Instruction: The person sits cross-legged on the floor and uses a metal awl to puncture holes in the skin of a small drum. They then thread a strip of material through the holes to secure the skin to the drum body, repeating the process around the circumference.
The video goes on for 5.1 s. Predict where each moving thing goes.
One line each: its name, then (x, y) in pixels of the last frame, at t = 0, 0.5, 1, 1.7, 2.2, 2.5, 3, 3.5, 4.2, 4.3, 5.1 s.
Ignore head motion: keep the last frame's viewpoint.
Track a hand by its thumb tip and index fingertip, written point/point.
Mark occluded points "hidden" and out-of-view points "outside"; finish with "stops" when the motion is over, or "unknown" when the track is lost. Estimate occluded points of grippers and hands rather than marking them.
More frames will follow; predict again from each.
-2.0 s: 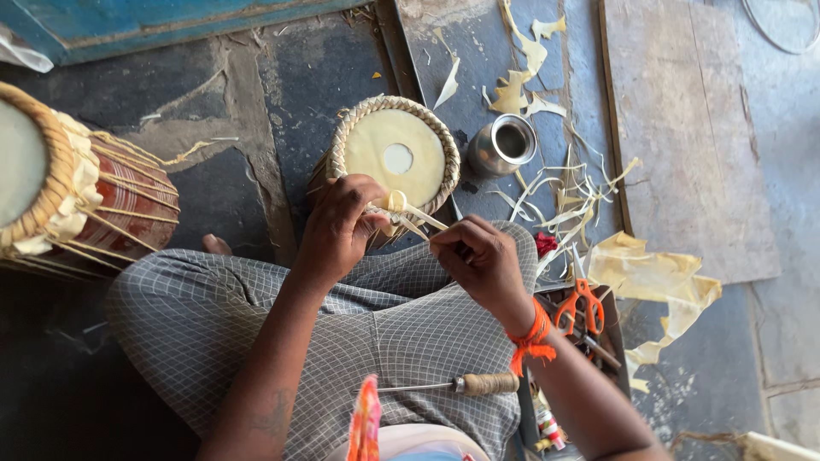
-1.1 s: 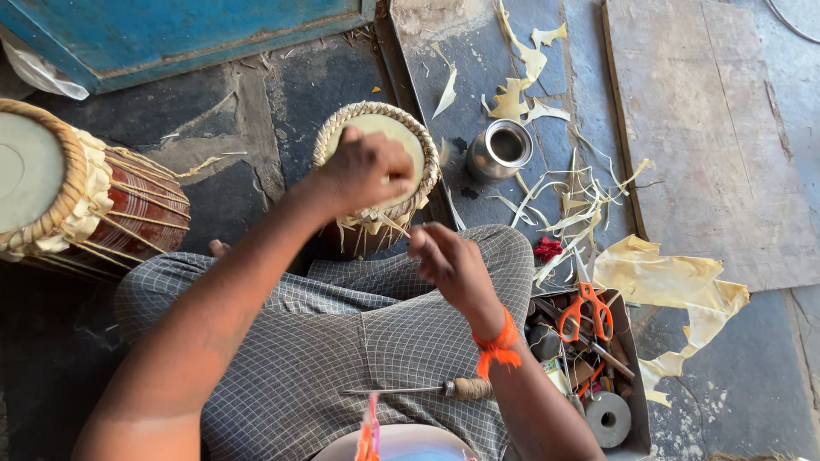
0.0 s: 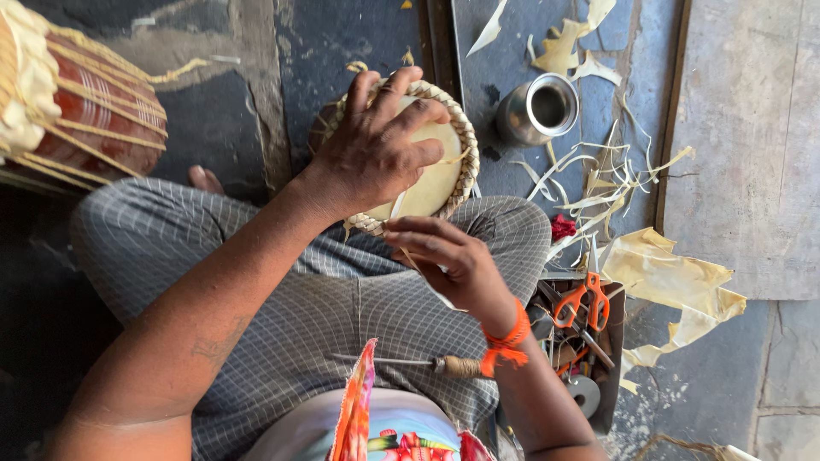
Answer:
small wooden drum with braided rim: (395, 156) (381, 155) (385, 158) (385, 115) (363, 104) (360, 103) (361, 111) (357, 112) (365, 111) (364, 111) (374, 115)
metal awl with wooden handle: (436, 365) (436, 365) (436, 365) (600, 326) (602, 132) (575, 120) (471, 129) (471, 151) (516, 87) (523, 81) (581, 192)
thin pale rawhide lacing strip: (397, 233) (407, 235) (392, 239) (411, 200) (390, 180) (387, 176) (388, 182) (391, 186) (389, 181) (391, 180) (374, 200)
left hand: (426, 154)/(423, 152) (428, 164)/(428, 169) (432, 144)/(432, 148) (415, 144)/(403, 121) (404, 115)/(401, 111) (402, 113)/(399, 112) (392, 114)/(394, 111) (395, 117)/(392, 106) (396, 120)/(394, 110) (394, 117)/(392, 108) (412, 126)/(399, 132)
right hand: (407, 258)/(391, 239) (406, 244)/(396, 258) (411, 268)/(406, 274) (683, 277)/(664, 250) (747, 16)/(732, 41) outside/(659, 28) outside outside/(552, 10) outside outside (723, 95)/(695, 99)

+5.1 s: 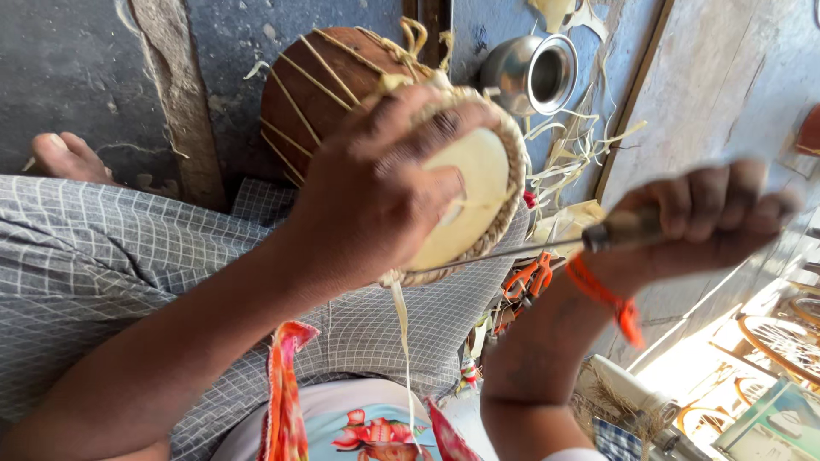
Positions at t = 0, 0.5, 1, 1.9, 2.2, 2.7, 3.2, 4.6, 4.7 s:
small wooden drum with braided rim: (400, 154) (402, 174) (411, 160) (412, 165) (412, 167) (417, 170) (423, 165) (431, 139) (440, 164)
metal awl with wooden handle: (587, 238) (574, 267) (575, 289) (555, 340) (529, 351) (479, 381) (504, 372) (420, 352) (424, 373)
thin pale rawhide lacing strip: (397, 295) (362, 307) (368, 290) (374, 298) (375, 294) (381, 291) (404, 277) (374, 221) (383, 244)
left hand: (458, 187)/(437, 192) (444, 222)/(415, 206) (442, 220)/(422, 201) (441, 209)/(424, 199) (437, 203)/(425, 194) (444, 206)/(425, 193) (440, 171)/(423, 163) (436, 139)/(413, 129) (448, 163)/(443, 172)
right hand: (788, 218)/(769, 223) (763, 241)/(699, 239) (643, 319)/(591, 271) (600, 385)/(574, 337) (568, 404)/(545, 341) (488, 428)/(489, 364) (518, 413)/(503, 351) (425, 371)/(398, 325) (433, 373)/(398, 336)

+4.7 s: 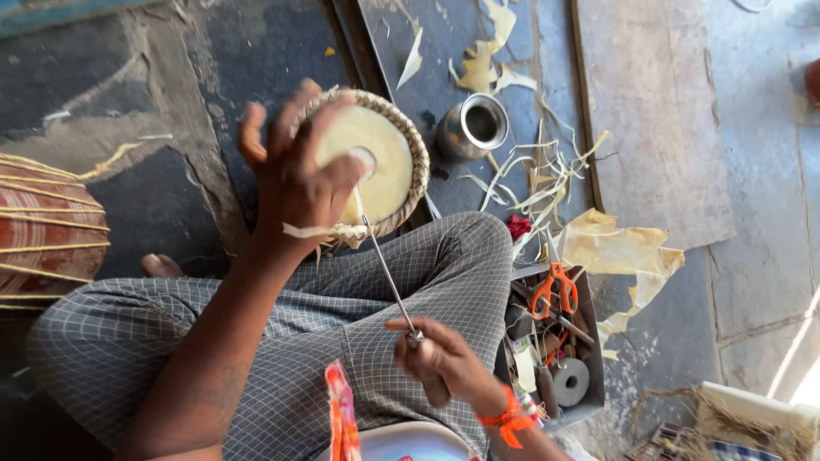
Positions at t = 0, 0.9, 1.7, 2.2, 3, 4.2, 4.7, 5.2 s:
small wooden drum with braided rim: (354, 166) (349, 176) (351, 162) (341, 152) (366, 206) (361, 194) (359, 188) (342, 192)
metal awl with wooden handle: (413, 334) (408, 340) (392, 322) (384, 326) (412, 375) stops
thin pale rawhide lacing strip: (336, 230) (381, 252) (359, 243) (375, 246) (352, 263) (340, 295) (356, 281) (331, 250)
left hand: (361, 165)/(356, 170) (397, 237)/(383, 231) (356, 208)/(334, 214) (357, 212)/(345, 209) (357, 274)/(361, 264) (341, 278)/(350, 275) (344, 278)/(350, 271) (345, 252)/(338, 237)
right hand: (430, 341)/(397, 321) (395, 238)/(388, 205) (379, 353)/(370, 299) (403, 348)/(396, 308) (354, 301)/(367, 292) (366, 299)/(364, 299) (404, 315)/(401, 321) (387, 248)/(384, 254)

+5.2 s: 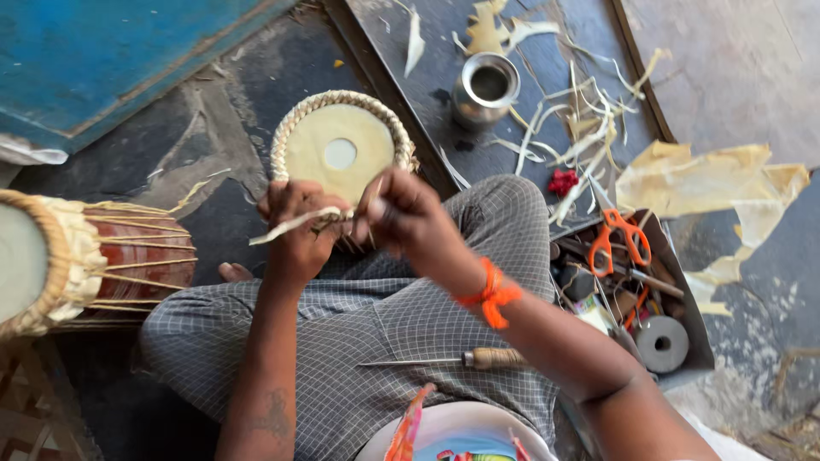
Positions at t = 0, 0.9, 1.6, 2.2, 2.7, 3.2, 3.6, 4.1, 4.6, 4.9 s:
small wooden drum with braided rim: (341, 166) (350, 156) (328, 111) (315, 139) (322, 184) (325, 178) (323, 179) (320, 181) (327, 182) (347, 183)
metal awl with wooden handle: (464, 359) (464, 359) (500, 219) (422, 130) (423, 144) (390, 149) (352, 122) (330, 113) (297, 84) (288, 31)
thin pale rawhide lacing strip: (331, 214) (353, 196) (281, 13) (272, 15) (274, 63) (283, 58) stops
left hand: (356, 220)/(346, 207) (380, 204)/(365, 209) (327, 85)/(310, 65) (301, 74)/(287, 65) (283, 81)/(284, 91) (329, 108)/(294, 92) (330, 98)/(295, 89) (326, 98)/(298, 92) (331, 93)/(304, 90) (351, 103)/(315, 101)
right hand: (371, 199)/(373, 207) (411, 182)/(413, 161) (514, 251)/(505, 233) (417, 144)/(411, 139) (438, 161)/(434, 137) (409, 182)/(400, 139) (375, 149)/(354, 107) (357, 142)/(332, 99) (314, 95)/(303, 79) (276, 26)/(286, 18)

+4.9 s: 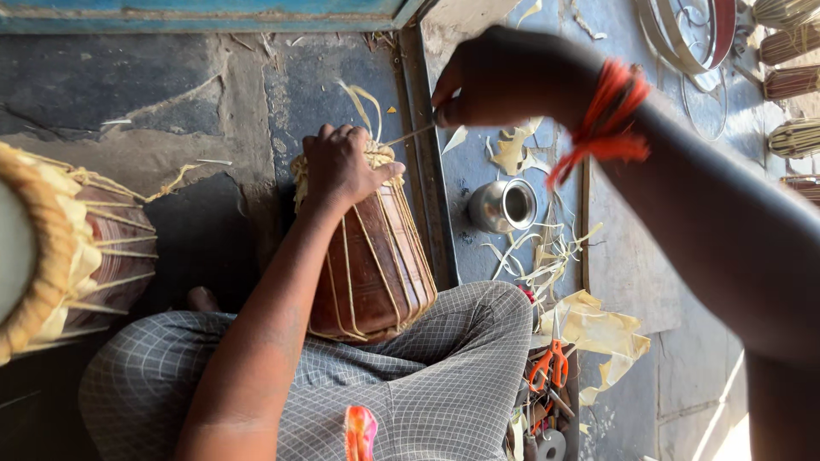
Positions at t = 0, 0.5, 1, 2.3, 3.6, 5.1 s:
small wooden drum with braided rim: (364, 243) (361, 245) (359, 247) (367, 242) (369, 242) (404, 222)
metal awl with wooden handle: (438, 123) (444, 124) (466, 139) (444, 84) (462, 200) (420, 287)
thin pale rawhide lacing strip: (365, 113) (365, 113) (365, 113) (365, 113) (365, 113) (437, 138)
left hand: (401, 171)/(361, 150) (399, 175)/(367, 153) (396, 173)/(365, 153) (404, 173)/(357, 157) (402, 172)/(350, 152) (435, 201)/(418, 186)
right hand: (442, 121)/(438, 108) (456, 133)/(452, 123) (489, 158)/(473, 136) (472, 92)/(451, 83) (472, 226)/(464, 194) (414, 301)/(407, 288)

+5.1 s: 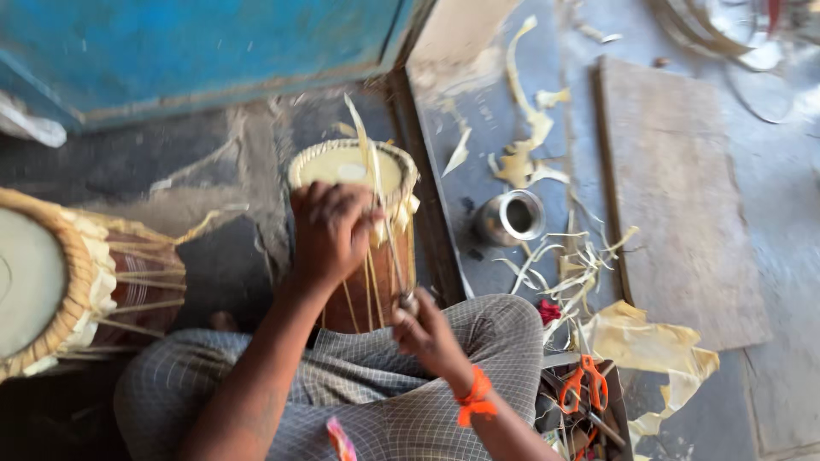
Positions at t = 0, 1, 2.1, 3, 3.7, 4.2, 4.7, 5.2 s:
small wooden drum with braided rim: (359, 230) (392, 312) (396, 293) (383, 287) (387, 281) (383, 273) (368, 243) (382, 240)
metal awl with wooden handle: (404, 297) (400, 330) (400, 330) (400, 330) (400, 330) (400, 330) (389, 291) (419, 296)
thin pale rawhide lacing strip: (368, 154) (417, 322) (409, 321) (403, 306) (411, 316) (407, 302) (399, 176) (425, 161)
left hand: (384, 210)/(369, 198) (420, 317)/(407, 315) (425, 322)/(406, 303) (414, 304)/(403, 302) (410, 306)/(395, 305) (409, 303)/(396, 304) (379, 217)/(366, 209) (381, 192)/(379, 191)
right hand: (399, 311)/(396, 300) (419, 277)/(424, 267) (423, 325)/(411, 308) (423, 295)/(420, 280) (427, 317)/(427, 305) (424, 290)/(426, 289) (393, 309)/(380, 301) (422, 346)/(428, 327)

